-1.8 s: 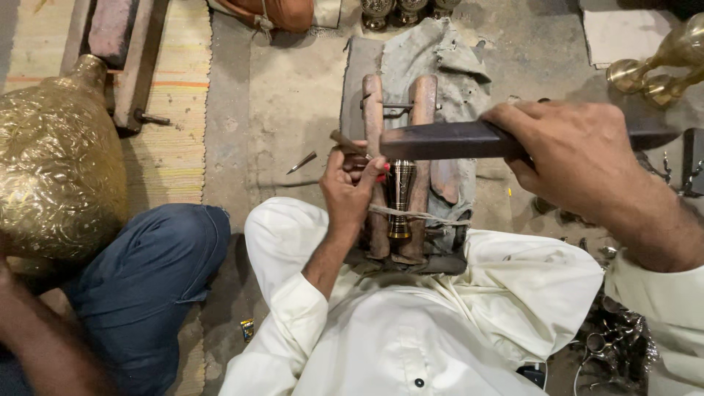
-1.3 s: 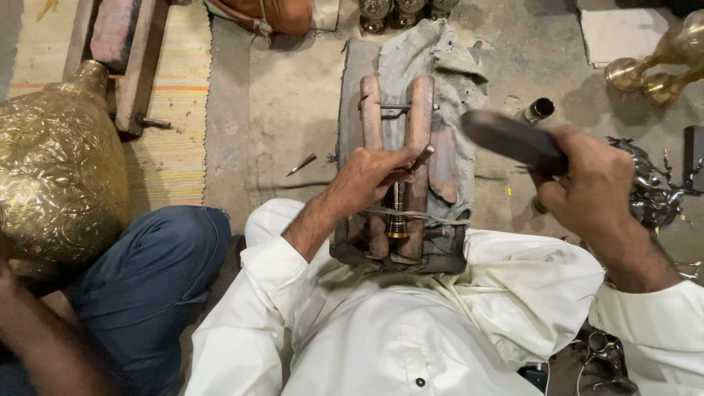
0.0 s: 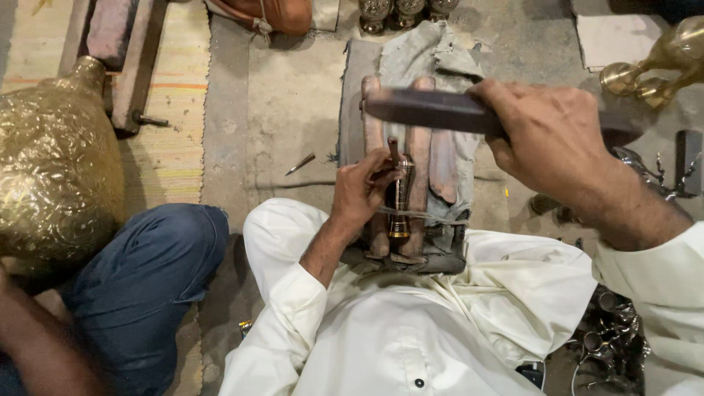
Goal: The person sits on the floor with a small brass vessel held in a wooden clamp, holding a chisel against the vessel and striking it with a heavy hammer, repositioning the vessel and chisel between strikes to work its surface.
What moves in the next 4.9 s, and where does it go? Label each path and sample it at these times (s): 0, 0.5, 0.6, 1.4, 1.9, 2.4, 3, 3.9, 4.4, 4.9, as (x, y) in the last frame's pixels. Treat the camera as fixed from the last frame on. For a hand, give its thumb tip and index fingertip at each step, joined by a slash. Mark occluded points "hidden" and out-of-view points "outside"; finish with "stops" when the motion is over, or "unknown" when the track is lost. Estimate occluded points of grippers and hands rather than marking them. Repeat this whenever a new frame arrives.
dark wooden mallet bar: (495, 117) (461, 103) (480, 98) (486, 114) (481, 186) (472, 223) (510, 201) (519, 159) (528, 171) (519, 168)
small metal chisel: (394, 154) (376, 160) (378, 164) (366, 180) (353, 156) (437, 168) (441, 173) (408, 171) (414, 169) (428, 161)
left hand: (394, 174)/(397, 154) (387, 173)/(380, 164) (389, 175)/(378, 164) (379, 178)/(369, 169) (371, 177)/(364, 155) (420, 184)/(431, 163) (416, 179)/(431, 167) (405, 180)/(405, 159) (400, 175)/(412, 158) (413, 179)/(417, 161)
right hand: (496, 124)/(481, 96) (456, 108)/(433, 93) (442, 108)/(422, 95) (455, 121)/(435, 104) (467, 220)/(470, 196) (454, 241)/(460, 224) (498, 213)/(516, 186) (515, 166)/(508, 134) (520, 181)/(519, 142) (517, 194)/(521, 154)

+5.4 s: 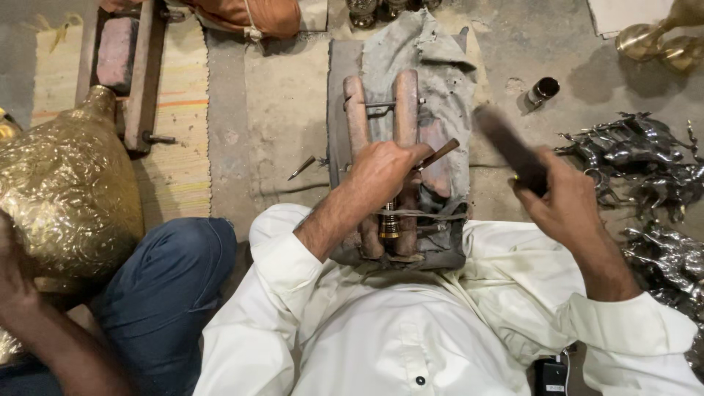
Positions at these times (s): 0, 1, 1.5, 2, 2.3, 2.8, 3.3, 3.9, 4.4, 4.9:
dark wooden mallet bar: (524, 163) (505, 195) (471, 228) (458, 224) (460, 220) (461, 213) (461, 205) (460, 202) (468, 207) (466, 220)
small metal chisel: (433, 157) (434, 161) (351, 156) (335, 175) (319, 179) (327, 167) (329, 159) (329, 155) (336, 157) (336, 169)
left hand: (417, 177)/(425, 155) (420, 178)/(434, 160) (367, 173)/(358, 154) (355, 184)/(347, 171) (334, 180)/(327, 171) (341, 168)/(335, 160) (341, 156)/(334, 147) (342, 153)/(338, 144) (351, 160)/(345, 151) (351, 175)/(347, 167)
right hand: (514, 190)/(521, 156) (507, 220)/(515, 188) (458, 235)/(458, 225) (438, 231)/(446, 218) (439, 227)/(447, 215) (441, 218)/(448, 207) (440, 208)/(447, 198) (440, 206)/(447, 195) (448, 210)/(454, 200) (447, 224)/(453, 214)

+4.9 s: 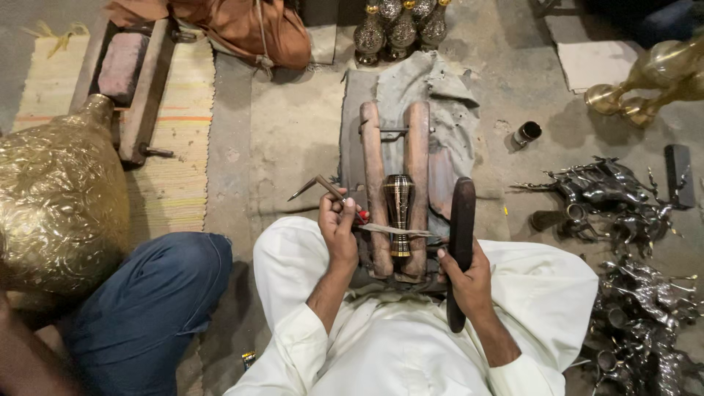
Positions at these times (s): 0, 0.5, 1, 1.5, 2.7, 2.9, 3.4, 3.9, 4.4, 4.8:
dark wooden mallet bar: (460, 249) (461, 253) (455, 256) (452, 255) (455, 255) (454, 253) (461, 255) (477, 253) (545, 202) (522, 205)
small metal chisel: (336, 192) (326, 187) (391, 169) (384, 174) (387, 162) (401, 176) (392, 150) (379, 168) (422, 182) (408, 172)
left hand: (350, 199)/(346, 191) (339, 198)/(337, 187) (407, 198)/(403, 177) (397, 201)/(388, 176) (378, 178)/(387, 165) (403, 194)/(392, 176) (378, 168)/(390, 152) (393, 182)/(394, 162) (416, 195)/(421, 176) (405, 185)/(412, 161)
right hand: (442, 252)/(446, 242) (442, 256)/(447, 246) (435, 258)/(440, 248) (433, 257)/(437, 247) (445, 251)/(439, 245) (444, 248)/(437, 245) (450, 247)/(442, 242) (469, 259)/(457, 244) (518, 217)/(532, 188) (519, 223)/(522, 187)

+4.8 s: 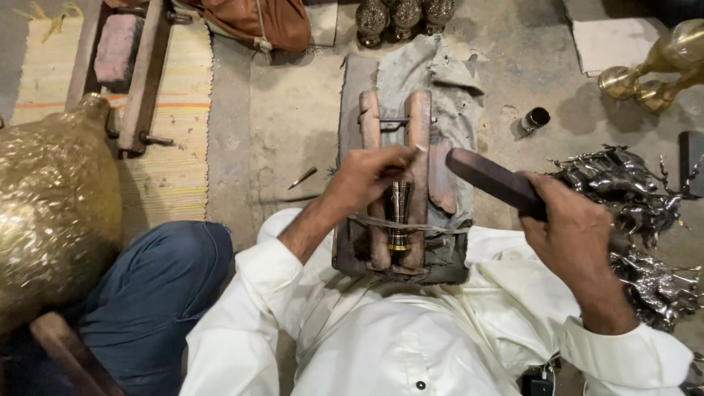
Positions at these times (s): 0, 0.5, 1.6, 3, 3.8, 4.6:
dark wooden mallet bar: (526, 196) (399, 169) (515, 182) (525, 192) (522, 148) (527, 161)
small metal chisel: (409, 162) (337, 158) (427, 162) (438, 168) (398, 173) (418, 164)
left hand: (406, 174)/(413, 150) (354, 179)/(345, 164) (419, 181)/(418, 161) (420, 182)/(429, 161) (411, 177)/(393, 166) (412, 183)/(413, 162)
right hand: (522, 213)/(527, 177) (390, 187)/(402, 166) (494, 198)/(516, 167) (522, 207)/(528, 171) (514, 147)/(503, 129) (507, 176)/(527, 147)

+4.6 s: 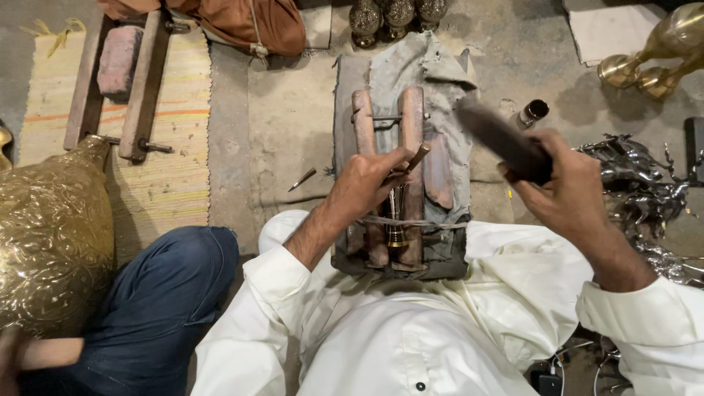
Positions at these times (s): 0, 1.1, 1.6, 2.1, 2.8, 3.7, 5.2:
dark wooden mallet bar: (524, 154) (444, 163) (438, 156) (521, 172) (522, 151) (538, 140) (532, 174)
small metal chisel: (415, 162) (356, 133) (369, 142) (433, 159) (411, 160) (384, 167) (412, 159)
left hand: (410, 181)/(409, 159) (373, 154)/(364, 137) (382, 170)/(381, 147) (413, 174)/(426, 151) (411, 169)/(409, 150) (399, 176)/(384, 165) (406, 178)/(410, 155)
right hand: (504, 170)/(523, 140) (425, 188)/(439, 165) (414, 181)/(418, 162) (497, 195)/(510, 165) (523, 165)/(522, 131) (511, 142)/(495, 124) (530, 193)/(535, 159)

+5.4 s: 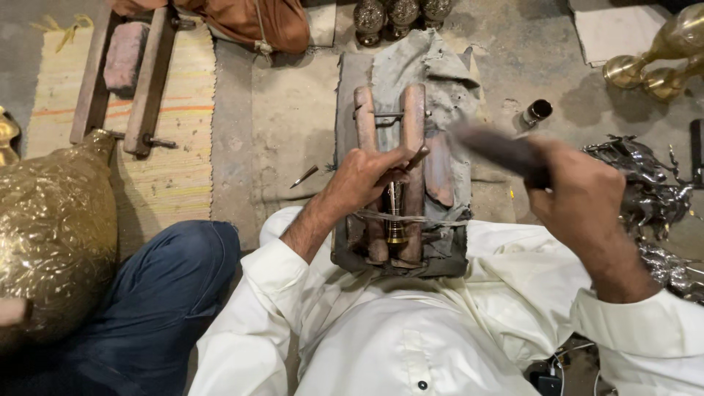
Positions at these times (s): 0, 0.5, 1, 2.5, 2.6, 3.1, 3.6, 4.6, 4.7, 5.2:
dark wooden mallet bar: (526, 161) (527, 123) (449, 114) (522, 174) (527, 171) (526, 157) (492, 115) (540, 141) (542, 143) (517, 126)
small metal chisel: (414, 162) (391, 158) (366, 164) (433, 158) (432, 161) (413, 161) (390, 162) (418, 170) (417, 170) (392, 166)
left hand: (405, 178)/(410, 156) (399, 174)/(391, 157) (383, 167)/(376, 160) (414, 176)/(425, 155) (413, 178)/(423, 158) (409, 178)/(410, 153) (400, 176)/(388, 164) (411, 184)/(410, 166) (408, 187)/(412, 165) (397, 181)/(396, 166)
right hand: (530, 176)/(534, 141) (501, 125)/(484, 96) (448, 136)/(442, 98) (525, 196)/(525, 160) (530, 194)/(533, 159) (529, 168)/(519, 131) (487, 118)/(482, 90) (553, 165)/(548, 121) (554, 164)/(546, 120) (511, 133)/(504, 108)

